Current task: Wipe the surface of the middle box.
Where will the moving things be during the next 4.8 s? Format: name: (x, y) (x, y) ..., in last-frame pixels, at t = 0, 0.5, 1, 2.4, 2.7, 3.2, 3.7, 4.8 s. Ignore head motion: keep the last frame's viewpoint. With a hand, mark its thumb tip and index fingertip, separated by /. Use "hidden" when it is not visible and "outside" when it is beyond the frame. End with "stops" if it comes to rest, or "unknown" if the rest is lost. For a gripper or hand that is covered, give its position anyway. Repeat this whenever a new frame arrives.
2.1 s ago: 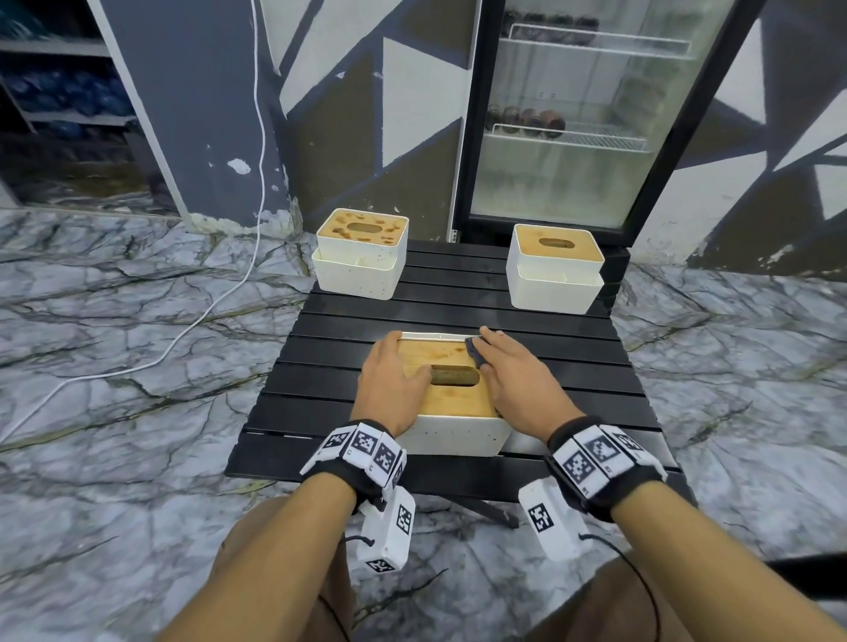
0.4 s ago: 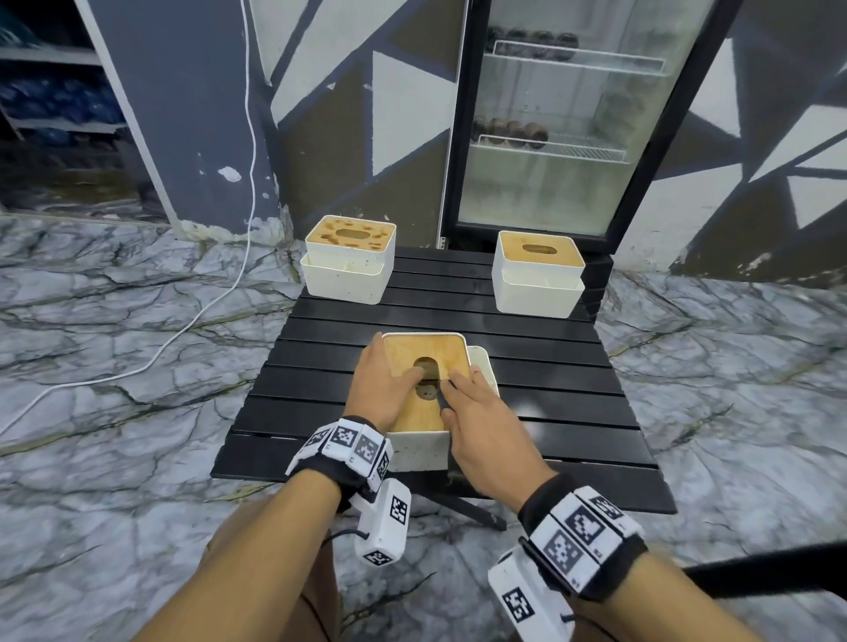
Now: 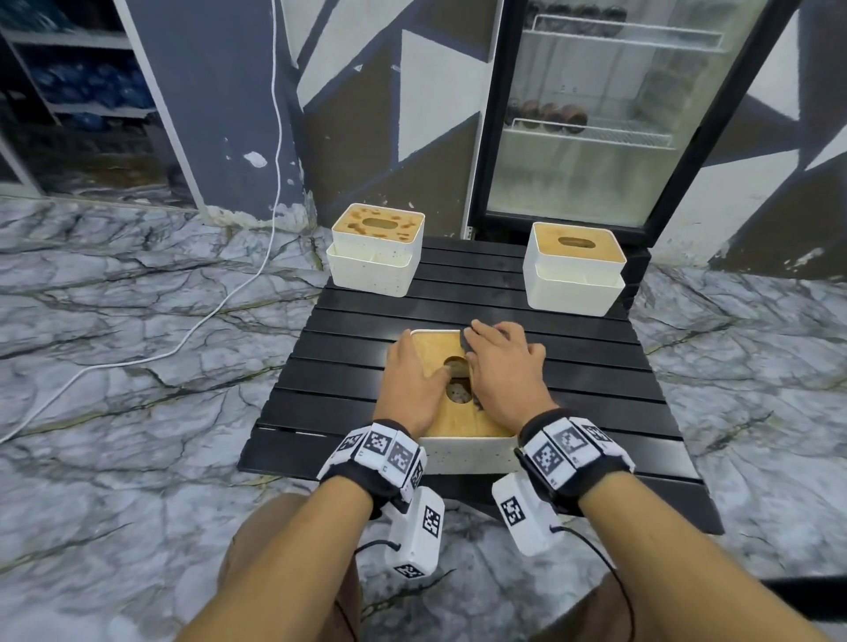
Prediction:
white tissue box with wooden lid: (458, 401) (459, 400) (456, 400) (465, 411) (447, 410) (421, 411) (425, 412) (456, 381)
dark grey cloth: (466, 340) (467, 357) (471, 381) (470, 351) (472, 357) (475, 366) (495, 394) (494, 359)
left hand: (452, 361)/(420, 334) (448, 364)/(416, 335) (448, 361)/(407, 327) (455, 369)/(428, 342) (442, 359)/(408, 312) (462, 381)/(455, 370) (463, 367)/(458, 348) (443, 313)/(450, 288)
right hand: (473, 349)/(463, 328) (482, 374)/(469, 354) (482, 403)/(474, 372) (482, 361)/(470, 332) (475, 367)/(469, 346) (472, 370)/(467, 363) (484, 394)/(477, 383) (502, 371)/(495, 334)

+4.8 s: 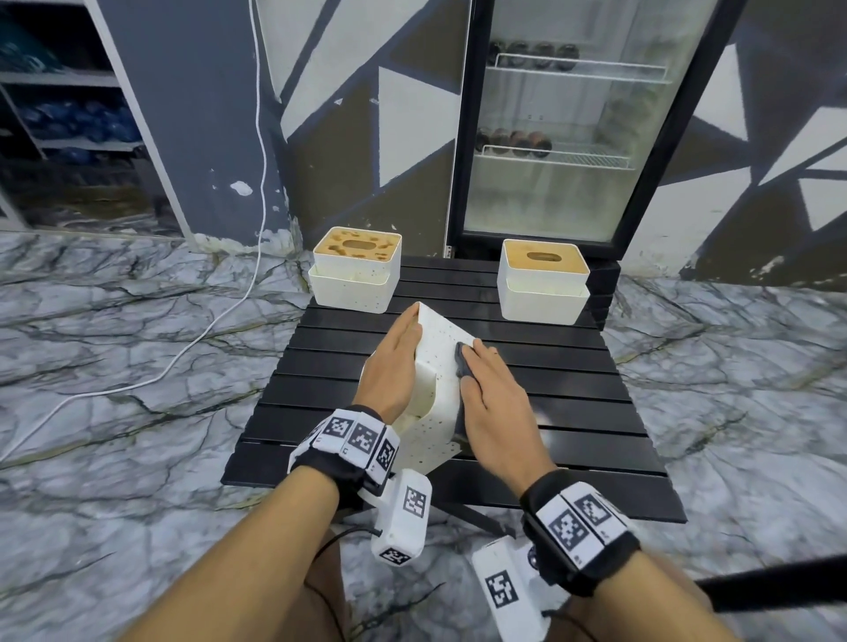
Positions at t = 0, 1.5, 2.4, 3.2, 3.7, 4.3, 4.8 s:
dark grey cloth: (462, 364) (450, 368) (454, 376) (442, 378) (450, 334) (442, 342) (442, 372)
left hand: (414, 323)/(421, 301) (407, 321)/(417, 302) (409, 323)/(418, 302) (421, 318)/(431, 302) (432, 323)/(442, 305) (428, 325)/(438, 307) (425, 325)/(437, 308)
right hand: (468, 375)/(462, 341) (459, 379)/(451, 344) (462, 392)/(452, 355) (447, 396)/(437, 352) (457, 339)/(451, 307) (449, 340)/(438, 306) (448, 389)/(438, 346)

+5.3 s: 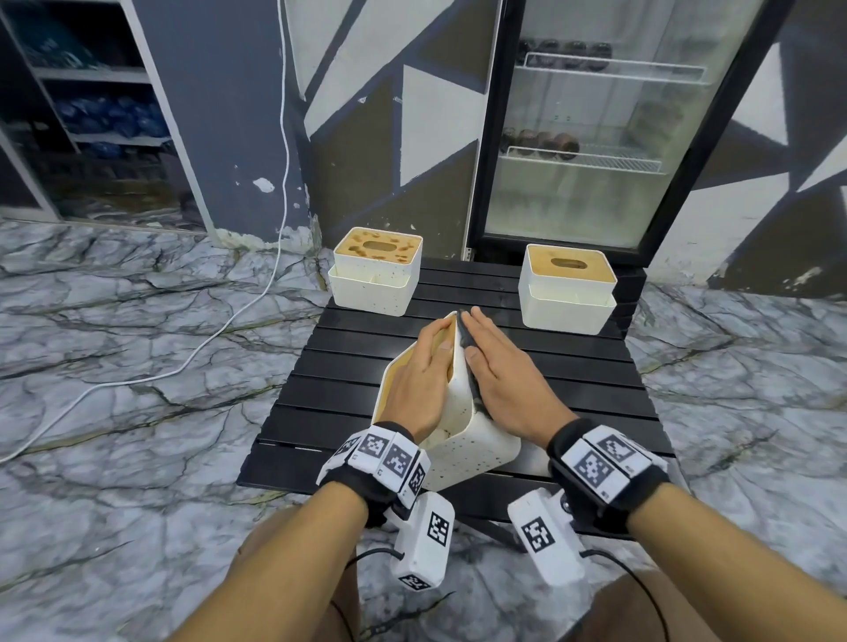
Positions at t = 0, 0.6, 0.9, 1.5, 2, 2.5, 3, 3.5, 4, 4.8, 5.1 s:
white tissue box with wooden lid: (450, 404) (452, 402) (446, 401) (433, 405) (433, 409) (437, 404) (448, 397) (437, 390) (435, 391) (431, 397) (429, 395)
dark grey cloth: (466, 344) (514, 373) (544, 431) (554, 442) (560, 499) (560, 499) (560, 499) (560, 499) (560, 499) (560, 499) (573, 472)
left hand: (445, 334)/(455, 314) (442, 335)/(455, 316) (456, 334)/(470, 317) (496, 395)/(498, 373) (490, 404)/(477, 371) (465, 430)/(454, 395) (427, 409)/(438, 383) (493, 426)/(471, 393) (443, 415)/(446, 392) (466, 397)/(471, 376) (485, 386)/(480, 368)
right hand: (469, 348)/(463, 311) (517, 375)/(506, 351) (541, 410)/(531, 392) (551, 437)/(548, 413) (516, 389)/(523, 358) (479, 414)/(496, 373) (481, 412)/(480, 394) (478, 373)/(475, 341) (481, 387)/(485, 363) (517, 402)/(517, 387) (541, 440)/(544, 417)

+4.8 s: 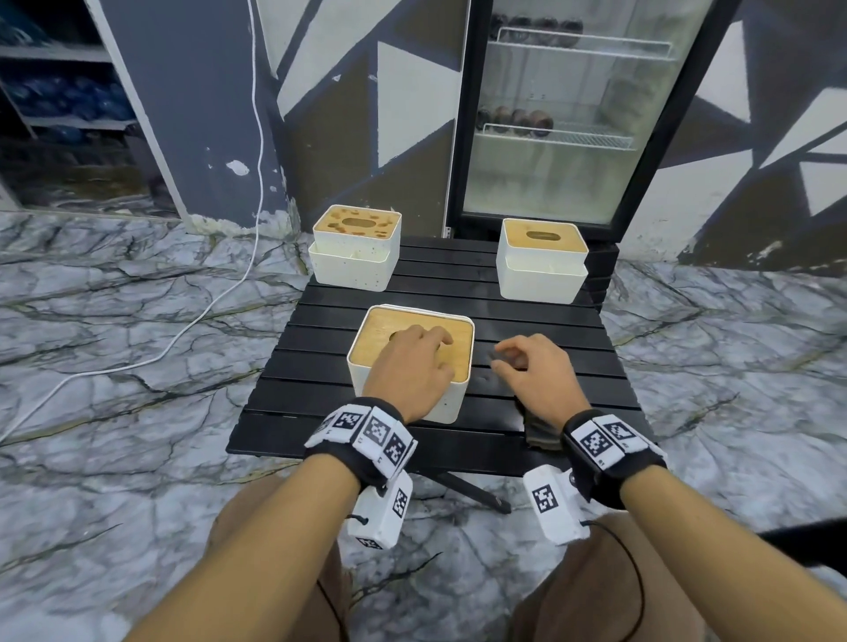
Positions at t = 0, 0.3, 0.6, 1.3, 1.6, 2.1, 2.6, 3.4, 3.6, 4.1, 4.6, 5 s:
white tissue box with wooden lid: (412, 360) (410, 359) (410, 358) (435, 347) (433, 341) (424, 341) (422, 340) (427, 340) (428, 341) (428, 340) (433, 341) (424, 343)
dark grey cloth: (539, 430) (538, 404) (539, 401) (518, 331) (465, 311) (439, 267) (428, 290) (434, 285) (435, 293) (440, 261) (449, 311) (424, 283)
left hand: (445, 358)/(449, 339) (463, 348)/(458, 332) (471, 347)/(462, 333) (432, 290)/(447, 278) (425, 287)/(440, 273) (412, 289)/(425, 272) (409, 291)/(425, 273) (411, 290)/(428, 273) (410, 289)/(426, 271) (408, 283)/(420, 270) (419, 282)/(434, 272) (420, 285)/(438, 273)
right hand: (493, 362)/(493, 349) (517, 398)/(520, 379) (524, 412)/(524, 380) (495, 337)/(489, 308) (464, 340)/(464, 309) (463, 294)/(459, 273) (452, 346)/(450, 313) (464, 332)/(461, 301) (462, 339)/(457, 307) (461, 294)/(458, 271) (461, 360)/(456, 322) (441, 345)/(434, 303)

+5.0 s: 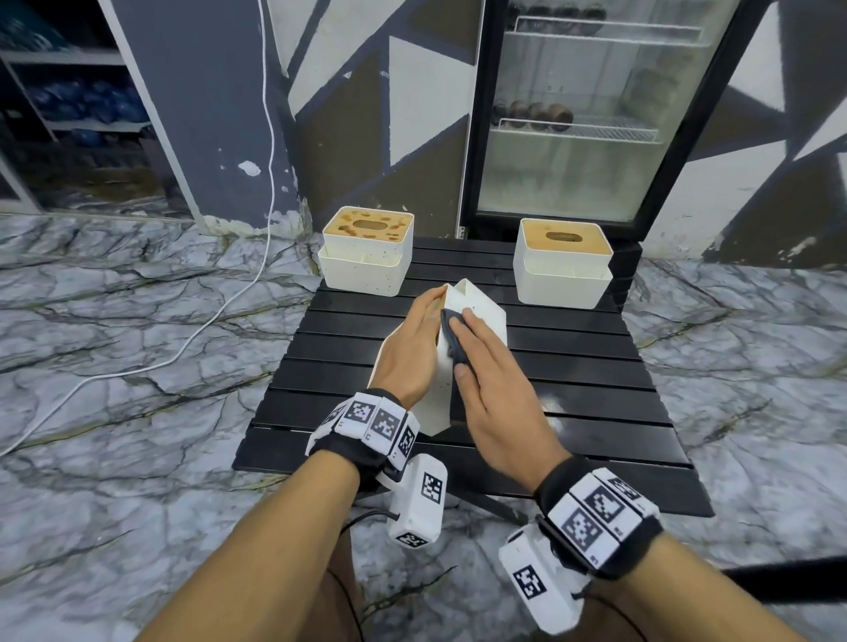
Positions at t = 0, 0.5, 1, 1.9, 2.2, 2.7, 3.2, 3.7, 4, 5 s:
white tissue box with wooden lid: (439, 357) (447, 362) (437, 357) (437, 356) (440, 359) (448, 358) (450, 365) (459, 377) (460, 377) (454, 365)
dark grey cloth: (454, 347) (458, 284) (445, 326) (450, 334) (449, 290) (487, 296) (545, 372) (539, 407) (561, 435) (561, 435)
left hand: (435, 295)/(454, 282) (438, 295)/(449, 281) (428, 294)/(444, 283) (430, 296)/(445, 283) (429, 293)/(443, 282) (439, 296)/(451, 284) (478, 315)/(487, 302) (511, 358)/(513, 336) (497, 353)/(496, 341) (437, 386)/(416, 350)
right hand: (458, 362)/(451, 316) (468, 302)/(462, 272) (452, 339)/(444, 297) (454, 346)/(447, 303) (459, 308)/(452, 274) (494, 307)/(485, 289) (546, 375)/(535, 365) (536, 410)/(533, 382) (540, 371)/(538, 359) (502, 374)/(506, 337)

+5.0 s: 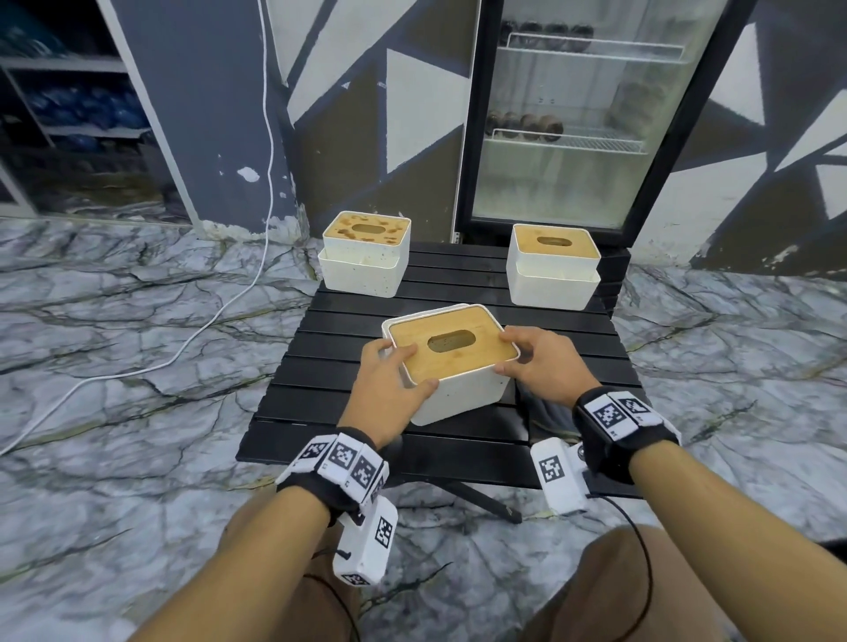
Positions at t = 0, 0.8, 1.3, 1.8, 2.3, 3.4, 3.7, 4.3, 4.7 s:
white tissue box with wooden lid: (450, 360) (440, 364) (441, 364) (440, 355) (436, 346) (431, 347) stops
dark grey cloth: (549, 417) (549, 417) (536, 408) (543, 400) (490, 361) (459, 300) (459, 343) (465, 298) (454, 354)
left hand: (434, 379)/(413, 346) (484, 367)/(480, 341) (490, 360)/(491, 341) (474, 324)/(478, 309) (428, 293)/(438, 284) (422, 290)/(434, 268) (433, 290)/(445, 271) (422, 290)/(434, 268) (425, 288)/(438, 270)
right hand: (495, 369)/(499, 334) (512, 392)/(524, 361) (536, 422)/(525, 395) (540, 400)/(528, 374) (483, 363)/(484, 327) (466, 319)/(465, 294) (458, 368)/(462, 334) (469, 311)/(466, 297) (450, 382)/(456, 342)

